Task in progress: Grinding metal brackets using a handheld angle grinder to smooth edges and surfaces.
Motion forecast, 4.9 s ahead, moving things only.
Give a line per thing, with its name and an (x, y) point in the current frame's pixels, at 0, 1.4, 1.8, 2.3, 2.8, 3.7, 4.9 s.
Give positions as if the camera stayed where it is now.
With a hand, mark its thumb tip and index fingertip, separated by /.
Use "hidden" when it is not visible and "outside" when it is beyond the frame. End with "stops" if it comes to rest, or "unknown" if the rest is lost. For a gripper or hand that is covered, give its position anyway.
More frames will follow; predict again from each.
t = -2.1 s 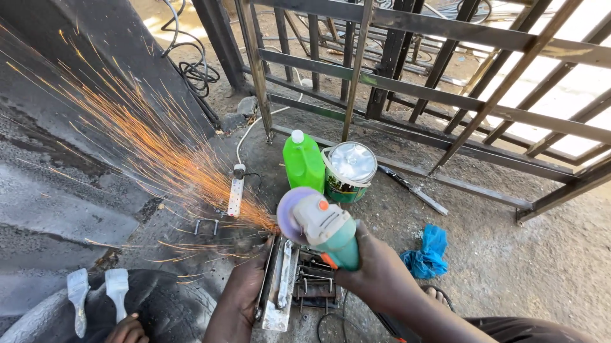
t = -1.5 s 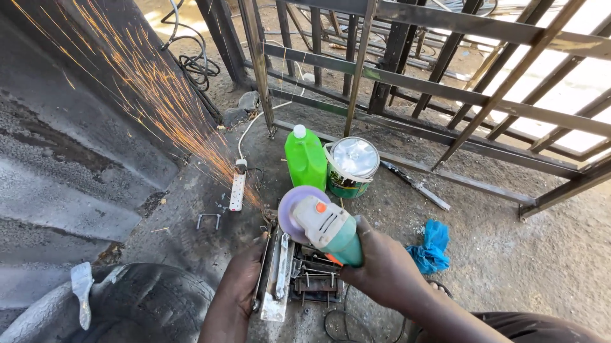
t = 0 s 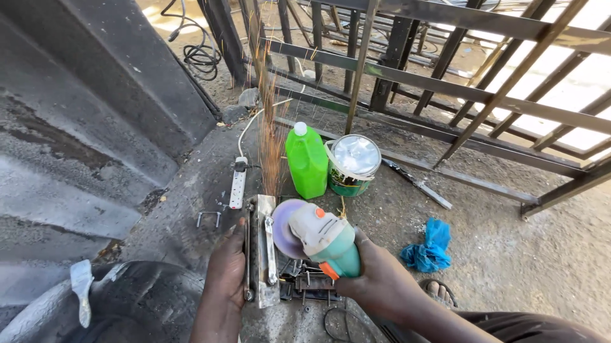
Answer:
teal angle grinder with purple disc: (323, 238) (317, 254) (308, 287) (327, 246) (321, 247) (323, 243) (315, 262)
steel bracket with handle and bolts: (264, 251) (254, 248) (229, 240) (219, 234) (236, 229) (227, 233) (232, 231)
left hand: (247, 218)/(259, 229) (238, 219)/(251, 234) (215, 218)/(226, 223) (194, 217)/(203, 224) (228, 212)/(204, 230) (207, 214)/(190, 240) (211, 214)/(227, 228)
right hand: (335, 284)/(335, 248) (342, 304)/(338, 265) (343, 329)/(321, 288) (345, 293)/(355, 247) (345, 290)/(352, 254) (349, 283)/(354, 246) (342, 308)/(341, 267)

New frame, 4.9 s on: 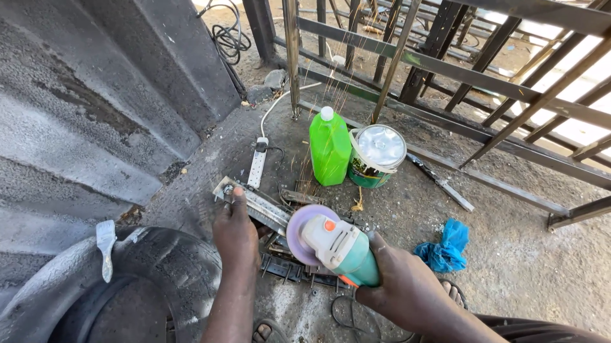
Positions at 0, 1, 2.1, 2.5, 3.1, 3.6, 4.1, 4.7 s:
teal angle grinder with purple disc: (336, 246) (335, 249) (387, 187) (358, 199) (364, 197) (362, 199) (368, 195) (360, 200)
steel bracket with handle and bolts: (256, 207) (244, 209) (311, 228) (306, 244) (310, 246) (302, 236) (306, 238) (311, 249)
left hand: (238, 187)/(250, 203) (218, 193)/(234, 199) (321, 231)/(305, 210) (321, 240)/(314, 224) (324, 243)/(319, 226) (311, 234)/(296, 211) (318, 237)/(305, 214) (320, 254)/(317, 233)
right hand: (360, 294)/(361, 254) (356, 295)/(366, 259) (383, 233)/(390, 210) (364, 245)/(383, 205) (370, 243)/(385, 212) (368, 246)/(383, 217) (372, 240)/(387, 211) (374, 247)/(386, 214)

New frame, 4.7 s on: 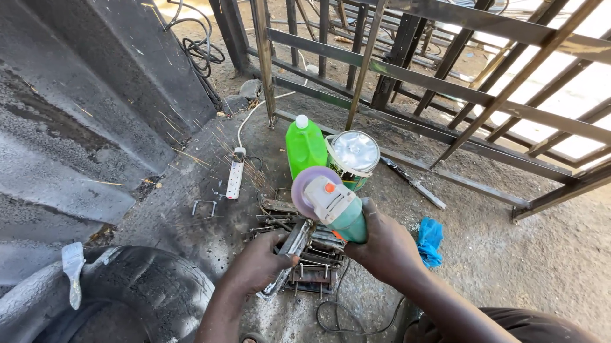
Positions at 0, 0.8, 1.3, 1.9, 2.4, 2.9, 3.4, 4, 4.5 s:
teal angle grinder with purple disc: (334, 204) (337, 202) (335, 202) (326, 214) (326, 211) (328, 209) (337, 197) (327, 220) (320, 239)
steel bracket with handle and bolts: (288, 255) (273, 246) (278, 241) (275, 232) (276, 231) (277, 231) (282, 235) (282, 229) (259, 216)
left hand: (297, 259)/(294, 239) (279, 249)/(270, 224) (286, 243)/(277, 220) (286, 223)/(272, 212) (246, 200)/(258, 201) (237, 198)/(252, 201) (238, 201)/(251, 196) (232, 199)/(245, 198) (206, 196)/(248, 194)
right hand: (349, 250)/(359, 217) (350, 245)/(363, 219) (342, 247)/(366, 201) (342, 258)/(352, 232) (339, 255)/(353, 228) (344, 255)/(356, 224) (349, 244)/(364, 216) (347, 264)/(354, 235) (344, 277)/(348, 240)

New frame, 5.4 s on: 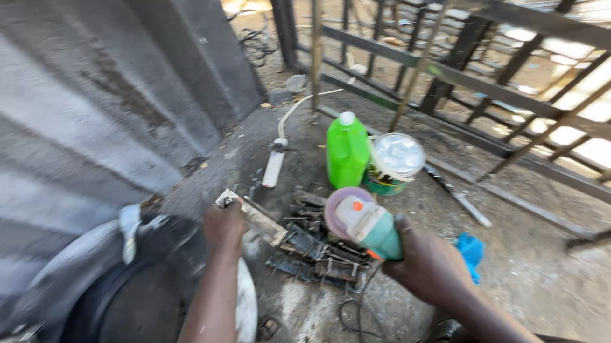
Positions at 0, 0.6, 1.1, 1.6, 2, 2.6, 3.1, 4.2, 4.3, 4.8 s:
teal angle grinder with purple disc: (365, 223) (350, 252) (345, 249) (349, 236) (399, 193) (391, 190) (369, 210) (351, 252) (351, 256) (371, 238)
steel bracket with handle and bolts: (254, 218) (200, 269) (198, 285) (210, 274) (289, 213) (337, 219) (314, 206) (281, 191) (282, 192) (277, 187)
left hand: (240, 202)/(239, 209) (188, 276)/(173, 280) (207, 288)/(176, 281) (223, 254)/(211, 251) (268, 177)/(276, 184) (321, 181)/(326, 192) (292, 174)/(308, 178) (270, 171)/(274, 171) (261, 164)/(272, 169) (255, 165)/(273, 167)
right hand: (386, 266)/(398, 230) (374, 298)/(377, 244) (365, 294)/(364, 257) (360, 283)/(360, 254) (392, 235)/(392, 214) (392, 239)/(401, 216) (382, 258)/(392, 226) (387, 298)/(357, 260) (388, 303)/(343, 254) (397, 289)/(378, 237)

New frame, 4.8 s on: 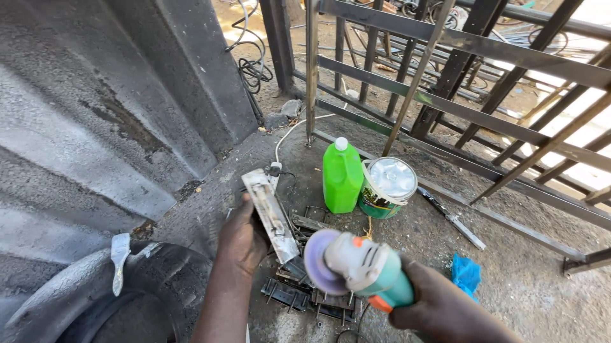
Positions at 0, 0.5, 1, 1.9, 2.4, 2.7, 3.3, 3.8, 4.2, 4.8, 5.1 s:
teal angle grinder with purple disc: (365, 267) (413, 217) (427, 244) (403, 247) (402, 247) (392, 256) (374, 244) (363, 252) stops
steel bracket with handle and bolts: (270, 217) (328, 269) (319, 255) (302, 244) (329, 221) (309, 212) (319, 238) (309, 243) (308, 240) stops
left hand: (249, 195)/(267, 195) (269, 210)/(271, 216) (326, 265)/(323, 271) (291, 235)/(289, 246) (293, 201)/(302, 198) (285, 189)/(292, 186) (298, 210)/(314, 225) (294, 194)/(300, 213) (296, 213)/(301, 221) (289, 210)/(297, 215) (292, 206)/(275, 204)
right hand: (393, 321)/(372, 266) (409, 264)/(410, 236) (419, 275)/(411, 273) (394, 270)/(387, 274) (395, 276)/(385, 267) (399, 297)/(389, 281) (375, 297)/(378, 248) (369, 303)/(362, 253) (371, 304)/(365, 250) stops

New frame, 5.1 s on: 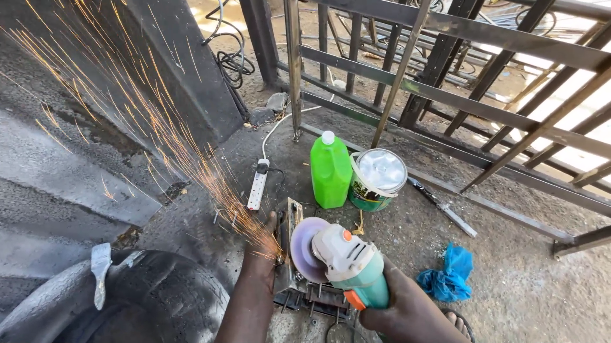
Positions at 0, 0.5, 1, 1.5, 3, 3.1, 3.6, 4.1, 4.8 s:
left hand: (275, 211)/(258, 208) (276, 212)/(282, 214) (274, 213)/(254, 211) (274, 215)/(273, 213) (273, 219)/(286, 230) (274, 222)/(286, 228) (273, 222)/(286, 233) (271, 215)/(277, 222) (273, 215)/(270, 210)
right hand: (361, 316)/(352, 258) (365, 316)/(352, 259) (367, 321)/(352, 266) (367, 316)/(354, 261) (368, 313)/(355, 268) (369, 314)/(353, 270) (370, 315)/(354, 272) (366, 314)/(352, 266) (370, 315)/(353, 265)

